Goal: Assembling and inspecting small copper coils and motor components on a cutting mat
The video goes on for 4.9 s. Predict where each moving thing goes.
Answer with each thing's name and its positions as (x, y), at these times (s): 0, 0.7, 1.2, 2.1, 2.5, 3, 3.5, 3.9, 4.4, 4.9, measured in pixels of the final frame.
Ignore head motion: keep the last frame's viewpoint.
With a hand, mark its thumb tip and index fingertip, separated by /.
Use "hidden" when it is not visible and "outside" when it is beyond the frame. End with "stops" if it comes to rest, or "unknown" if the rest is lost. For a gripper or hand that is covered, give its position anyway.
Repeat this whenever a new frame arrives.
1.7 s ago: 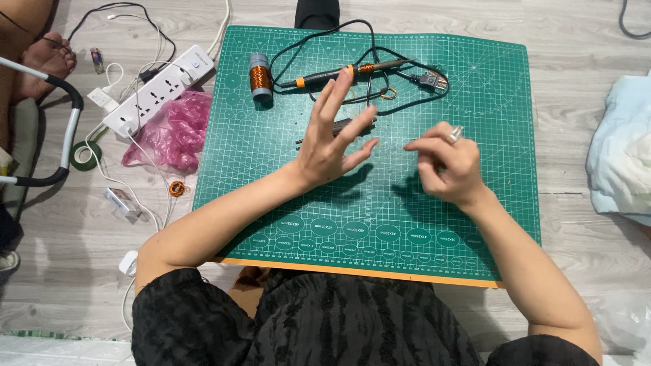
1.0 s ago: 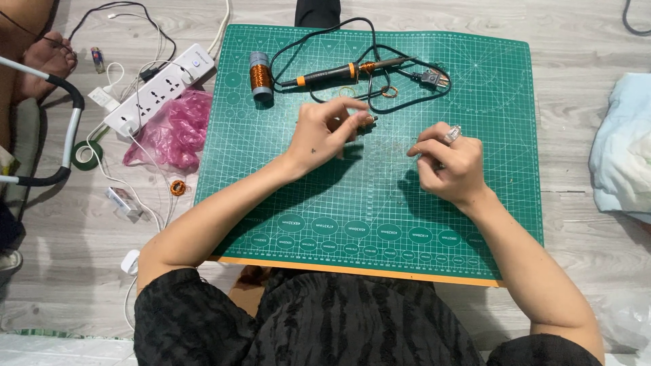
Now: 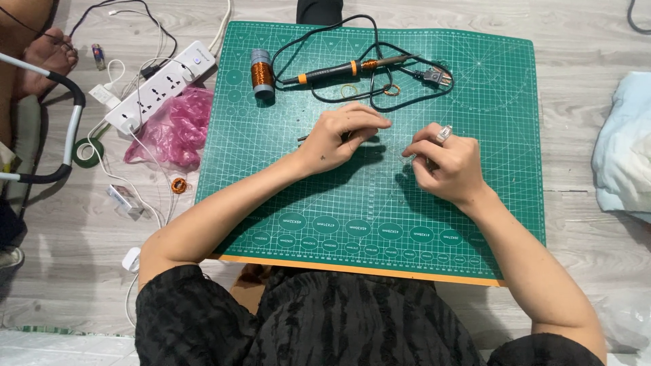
left hand: (376, 127)/(390, 125) (358, 113)/(328, 47) (324, 83)/(299, 26) (345, 132)/(368, 79) (383, 149)/(389, 117) (352, 106)/(357, 107) (283, 64)/(281, 67) (292, 69)/(290, 70) (357, 111)/(360, 104) (385, 161)/(390, 160)
right hand: (422, 150)/(410, 158) (438, 145)/(423, 150) (425, 142)/(409, 147) (412, 144)/(407, 139) (405, 148)/(401, 138) (455, 113)/(448, 100) (512, 113)/(508, 102) (465, 128)/(456, 128) (423, 163)/(406, 164) (395, 152)/(391, 151)

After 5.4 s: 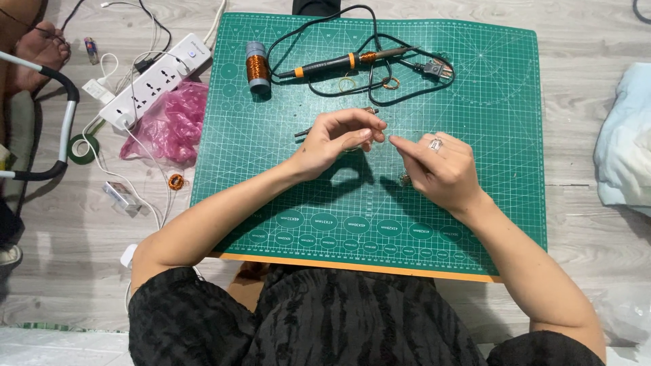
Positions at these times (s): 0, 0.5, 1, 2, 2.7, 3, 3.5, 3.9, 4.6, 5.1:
thin copper wire strand: (388, 138) (389, 143) (392, 149) (401, 133) (401, 135) (392, 142) (394, 142) (397, 147) (398, 157) (395, 148)
left hand: (373, 133)/(385, 124) (385, 148)/(390, 140) (390, 151)/(397, 147) (381, 137)/(395, 133) (382, 148)/(394, 138) (383, 140)/(390, 140) (381, 141)/(388, 141) (386, 148)/(391, 148) stops
right hand: (403, 144)/(390, 140) (400, 150)/(393, 145) (389, 163)/(391, 144) (410, 136)/(407, 134) (410, 136)/(408, 135) (416, 136)/(409, 124) (411, 136)/(401, 133) (402, 144)/(404, 146) (409, 150)/(406, 167) (400, 153)/(399, 137)

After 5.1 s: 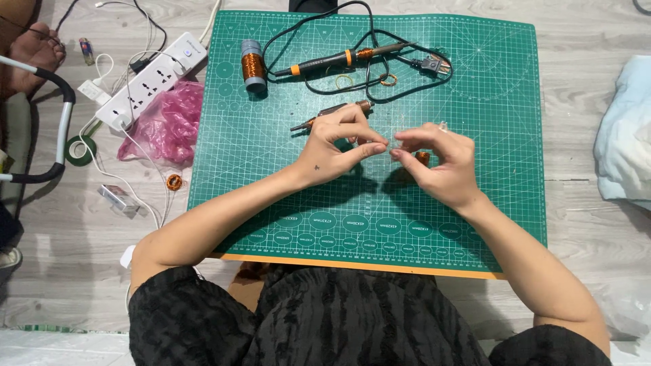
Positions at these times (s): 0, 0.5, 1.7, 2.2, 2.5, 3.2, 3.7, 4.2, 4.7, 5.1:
thin copper wire strand: (392, 145) (392, 146) (390, 140) (390, 145) (390, 145) (386, 147) (391, 131) (392, 122) hidden hidden
left hand: (388, 147)/(388, 147) (387, 148)/(390, 146) (381, 140)/(382, 142) (381, 140)/(383, 140) (386, 147)/(389, 144) (374, 137)/(379, 138) (375, 122)/(377, 121) (368, 120)/(373, 122) (331, 86)/(342, 92) (333, 86)/(337, 97)
right hand: (398, 151)/(396, 134) (403, 149)/(397, 140) (402, 145)/(399, 134) (408, 144)/(399, 152) (405, 142)/(396, 145) (397, 156)/(395, 144) (404, 140)/(402, 133) (420, 127)/(412, 128) (448, 114)/(437, 111) (453, 104)/(446, 104)

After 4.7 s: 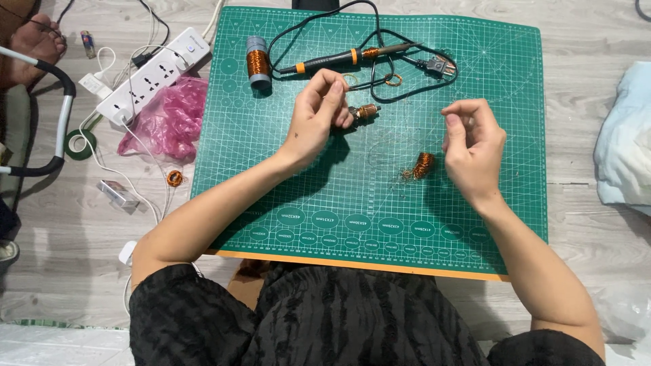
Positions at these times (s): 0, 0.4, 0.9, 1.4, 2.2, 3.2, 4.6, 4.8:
left hand: (338, 84)/(348, 90) (340, 84)/(344, 95) (376, 145)/(380, 158) (390, 193)/(400, 198) (371, 199)/(395, 141) (364, 134)/(371, 87) (325, 80)/(331, 65) (338, 88)/(341, 73)
right hand: (453, 115)/(443, 111) (458, 105)/(452, 105) (474, 95)/(463, 92) (458, 98)/(447, 98) (453, 126)/(446, 128) (407, 158)/(401, 150) (469, 121)/(514, 70) (470, 115)/(517, 66)

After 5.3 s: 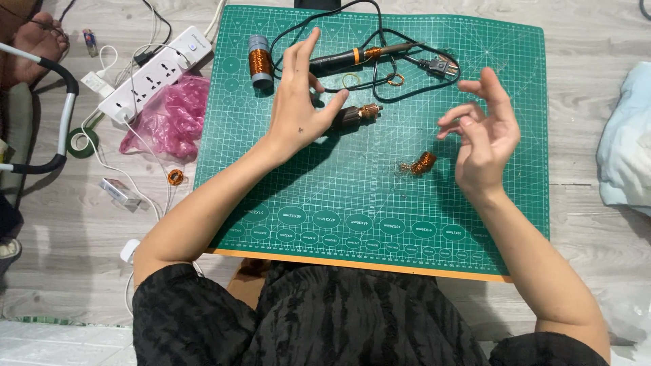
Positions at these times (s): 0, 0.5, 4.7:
motor armature with copper windings: (346, 118) (346, 118) (341, 132)
left hand: (345, 91)/(318, 31) (370, 145)/(386, 144) (359, 134)/(356, 125)
right hand: (463, 117)/(486, 71) (491, 100)/(491, 90) (605, 45)/(621, 37)

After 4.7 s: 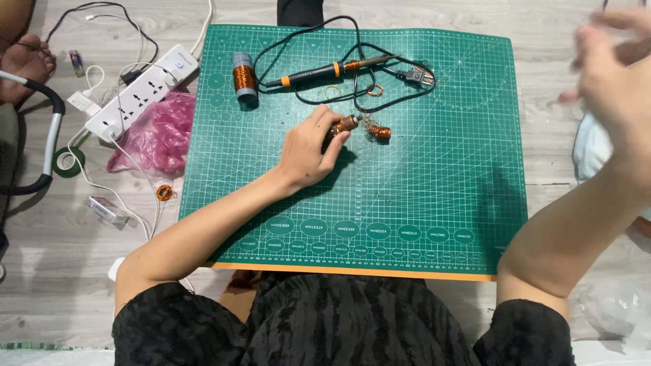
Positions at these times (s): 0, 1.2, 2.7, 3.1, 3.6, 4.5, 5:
motor armature with copper windings: (332, 132) (357, 178) (363, 180) (353, 154) (360, 177) (361, 174) (353, 163)
left hand: (349, 133)/(346, 125) (368, 186)/(370, 173) (377, 193)/(370, 176) (368, 168)/(358, 145) (373, 191)/(374, 167) (374, 190)/(373, 164) (370, 177)/(369, 140)
right hand: (569, 42)/(582, 34) (377, 151)/(373, 153) (379, 155)/(380, 154) (374, 164)/(378, 166) (385, 160)/(381, 160) (380, 162)/(376, 162) (371, 166)/(378, 168)

